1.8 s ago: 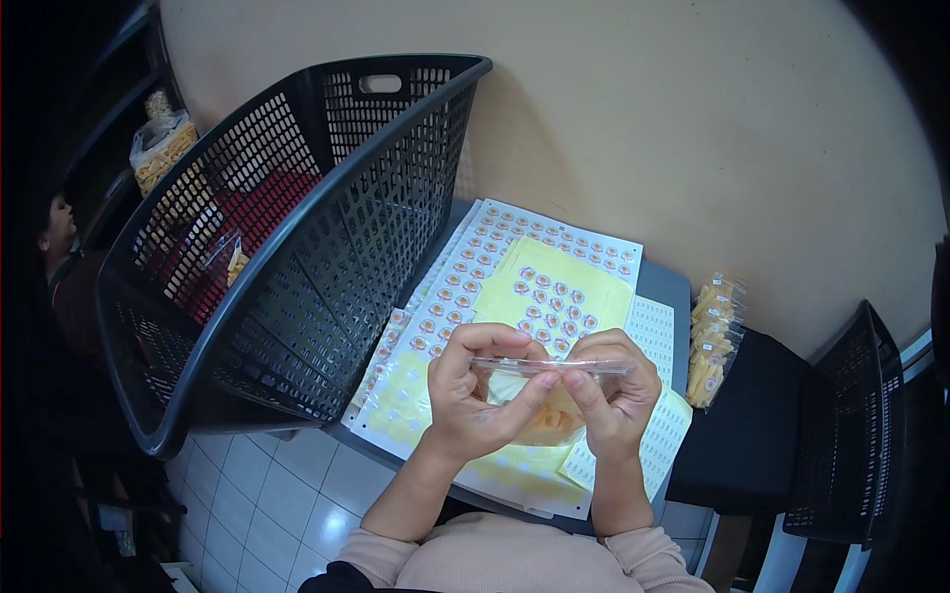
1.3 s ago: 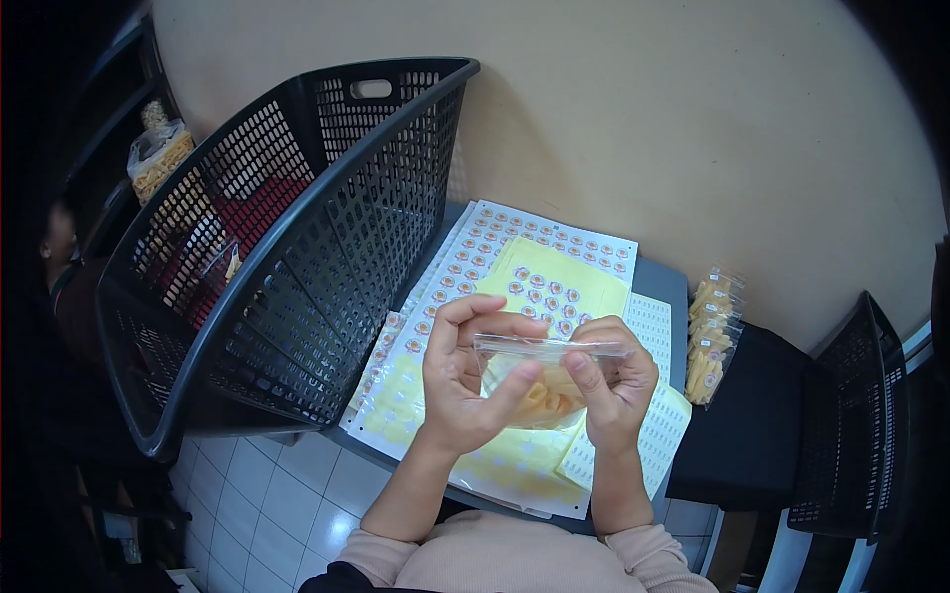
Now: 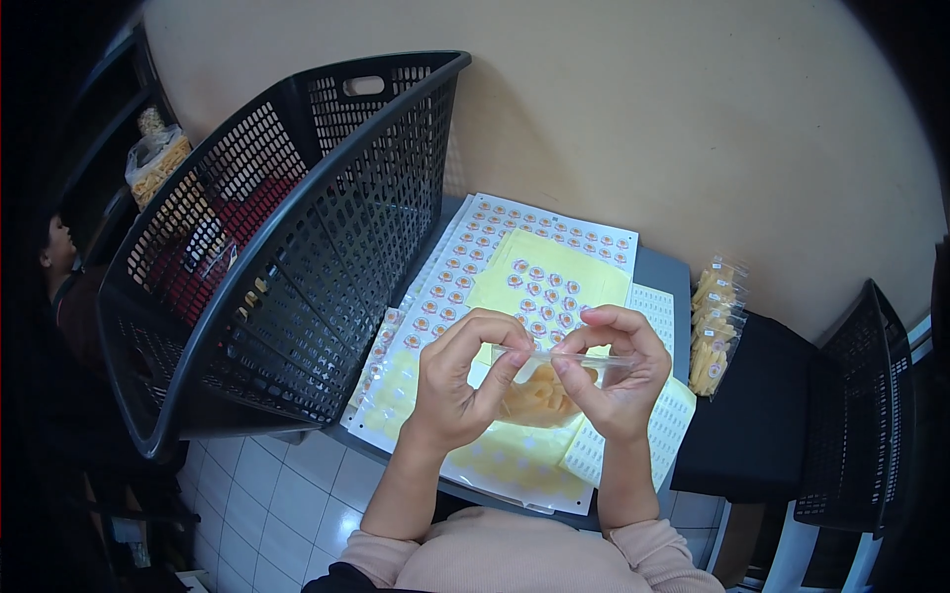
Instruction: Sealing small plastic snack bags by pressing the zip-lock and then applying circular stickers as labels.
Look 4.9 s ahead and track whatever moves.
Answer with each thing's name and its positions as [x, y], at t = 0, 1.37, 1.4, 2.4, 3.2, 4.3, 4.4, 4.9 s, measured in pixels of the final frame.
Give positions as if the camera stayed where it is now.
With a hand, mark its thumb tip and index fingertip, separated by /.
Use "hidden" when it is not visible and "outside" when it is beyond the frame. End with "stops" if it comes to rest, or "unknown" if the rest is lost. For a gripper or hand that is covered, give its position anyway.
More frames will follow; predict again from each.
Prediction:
clear zip bag of yellow snacks: [537, 394] [530, 383] [530, 383] [534, 389] [470, 345] [373, 451] [369, 447] [360, 432]
left hand: [526, 353]/[519, 347] [525, 360]/[497, 360] [525, 361]/[495, 361] [517, 355]/[483, 364] [441, 330]/[411, 337] [350, 398]/[378, 354] [349, 395]/[373, 349] [348, 381]/[369, 333]
right hand: [558, 360]/[582, 319] [553, 357]/[564, 344] [549, 358]/[561, 344] [554, 341]/[543, 340] [634, 302]/[632, 282] [523, 292]/[532, 281] stops

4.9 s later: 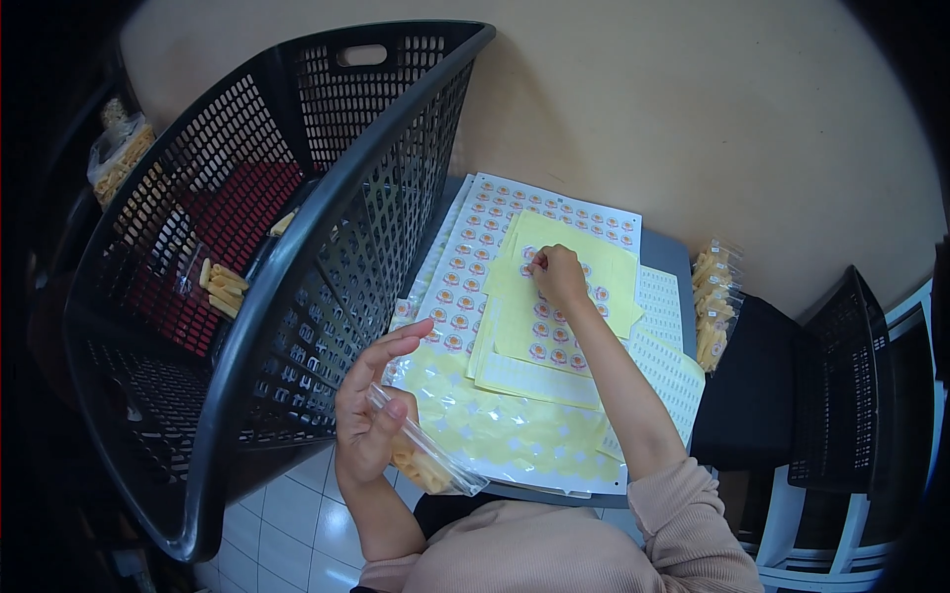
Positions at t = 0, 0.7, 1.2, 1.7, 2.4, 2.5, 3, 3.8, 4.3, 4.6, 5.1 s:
clear zip bag of yellow snacks: [423, 457] [420, 443] [426, 442] [427, 440] [426, 431] [425, 431] [423, 432] [491, 358] [536, 336] [534, 343] [526, 346]
round logo sticker: [528, 270] [535, 263] [542, 261] [541, 263] [542, 270] [541, 270] [542, 270] [592, 277] [609, 360] [615, 362] [597, 370]
left hand: [405, 401]/[412, 339] [402, 389]/[408, 328] [406, 386]/[413, 327] [409, 385]/[415, 324] [402, 367]/[409, 317] [400, 366]/[407, 316] [402, 369]/[409, 319] [440, 337]/[414, 308] [479, 370]/[456, 346] [542, 374]/[496, 321] [538, 375]/[493, 327]
right hand: [533, 269]/[538, 267] [548, 270]/[549, 260] [551, 262]/[549, 265] [551, 262]/[545, 269] [542, 264]/[541, 271] [541, 264]/[540, 270] [542, 257]/[540, 263] [602, 277]/[585, 275] [603, 349]/[593, 345] [599, 352]/[585, 356] [583, 362]/[569, 364]

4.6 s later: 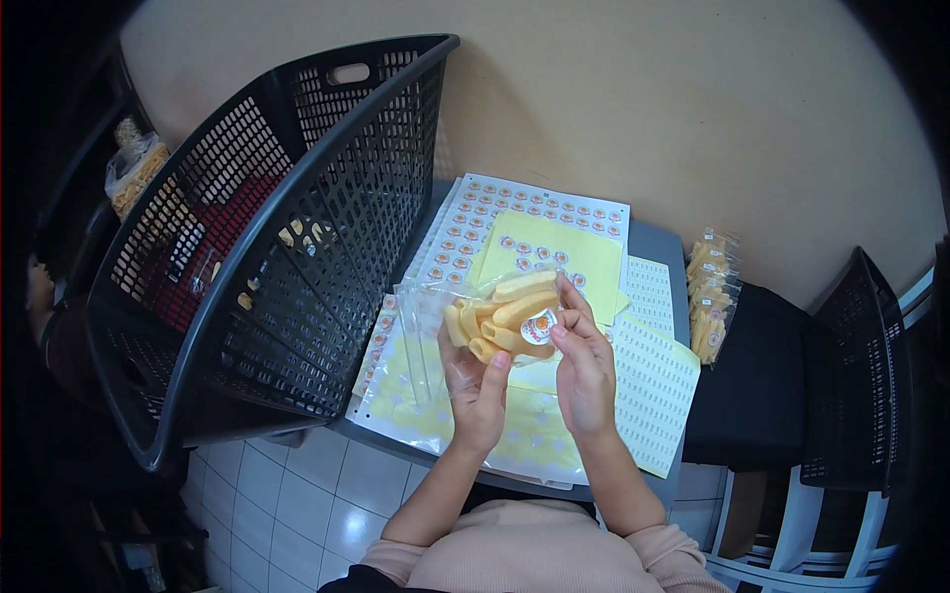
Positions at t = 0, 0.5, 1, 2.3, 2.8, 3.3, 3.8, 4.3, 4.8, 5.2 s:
clear zip bag of yellow snacks: [490, 323] [482, 326] [478, 331] [481, 325] [501, 334] [517, 355] [504, 364] [494, 361] [521, 363] [540, 361]
round logo sticker: [539, 328] [519, 334] [511, 341] [499, 348] [511, 358] [507, 375] [504, 389] [490, 385] [525, 393] hidden
left hand: [501, 354]/[459, 305] [497, 355]/[456, 311] [497, 359]/[451, 315] [482, 349]/[468, 308] [518, 364]/[497, 312] [536, 379]/[512, 325] [503, 367]/[493, 325] [489, 361]/[477, 323] [530, 379]/[505, 331] [555, 390]/[532, 340]
right hand: [553, 330]/[541, 335] [537, 340]/[524, 343] [527, 344]/[518, 350] [510, 345]/[555, 285] [525, 352]/[574, 295] [554, 385]/[582, 327] [669, 363]/[682, 345] [668, 362]/[680, 343] [675, 357]/[678, 351] [624, 365]/[625, 361]

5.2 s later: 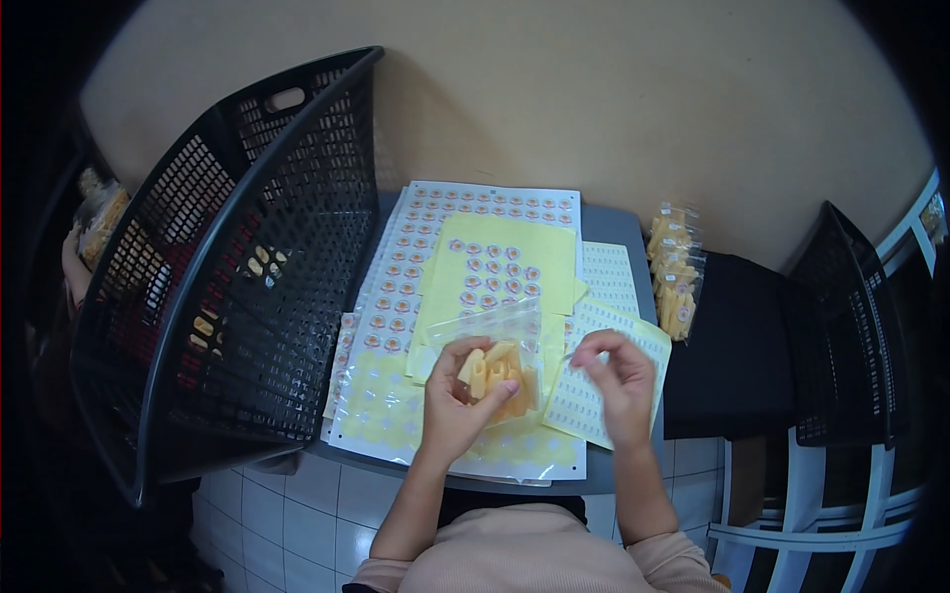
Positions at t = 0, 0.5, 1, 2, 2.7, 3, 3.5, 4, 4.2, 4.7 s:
clear zip bag of yellow snacks: [497, 360] [486, 348] [487, 343] [546, 344] [704, 325] [676, 322] [671, 324] [680, 323] stops
round logo sticker: hidden hidden hidden [554, 374] [702, 345] [677, 336] [673, 337] hidden hidden hidden
small white label: [568, 359] [465, 356] [459, 357] [482, 334] [699, 302] [664, 297] [654, 302] [668, 299] hidden hidden
left hand: [516, 387]/[486, 340] [503, 374]/[481, 333] [500, 370]/[475, 326] [538, 359]/[518, 312] [568, 358]/[538, 304] [564, 365]/[537, 316] [495, 363]/[469, 320] [314, 452]/[325, 453] [185, 592]/[195, 569] [55, 274]/[55, 255]
right hand: [581, 355]/[582, 351] [479, 358]/[481, 353] [463, 359]/[472, 349] [545, 378]/[581, 325] [701, 349]/[705, 336] [674, 341]/[681, 331] [675, 352]/[692, 336] [675, 334]/[687, 310] [585, 327]/[587, 292] [161, 216]/[152, 183]

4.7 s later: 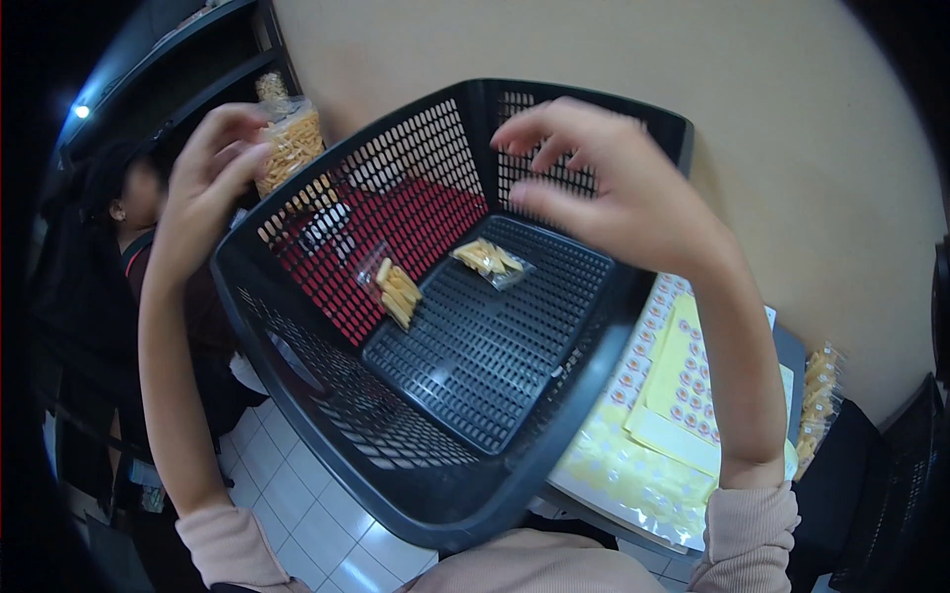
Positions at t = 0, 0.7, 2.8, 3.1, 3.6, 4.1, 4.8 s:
clear zip bag of yellow snacks: [392, 288] [391, 288] [738, 460] [737, 457] [745, 457] [744, 456] [741, 444]
left hand: [267, 154]/[270, 131] [367, 293]/[354, 283] [750, 429]/[751, 408] [751, 432]/[753, 409] [763, 437]/[758, 385] [759, 439]/[753, 380] [677, 391]/[677, 353]
right hand: [541, 197]/[528, 149] [510, 276]/[507, 239] [775, 422]/[774, 413] [762, 429]/[768, 420] [764, 435]/[772, 428] [761, 438]/[771, 432] [774, 430]/[779, 426]

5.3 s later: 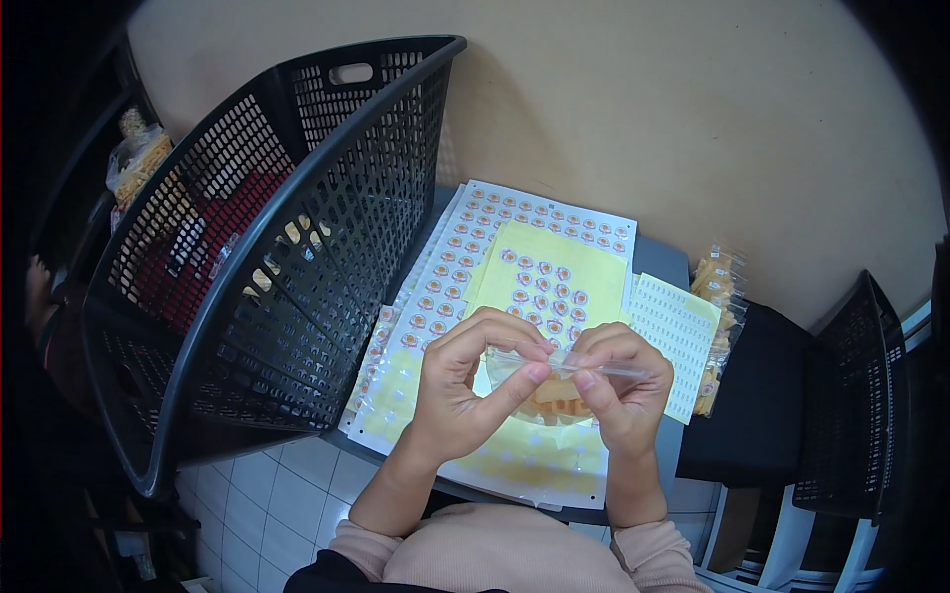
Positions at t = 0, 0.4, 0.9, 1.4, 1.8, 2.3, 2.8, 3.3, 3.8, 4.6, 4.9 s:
clear zip bag of yellow snacks: [552, 390] [556, 385] [559, 382] [555, 377] [554, 375] [552, 373] [550, 373] [551, 382] [556, 370] [500, 371] [487, 369]
left hand: [547, 380]/[545, 357] [556, 370]/[550, 356] [549, 368]/[545, 353] [526, 354]/[521, 347] [524, 352]/[522, 344] [531, 355]/[525, 345] [537, 350]/[530, 345] [537, 363]/[524, 360] [528, 359]/[511, 358] [506, 407]/[497, 347] [470, 392]/[459, 339]
right hand: [570, 376]/[581, 364] [564, 372]/[598, 330] [568, 373]/[603, 332] unknown

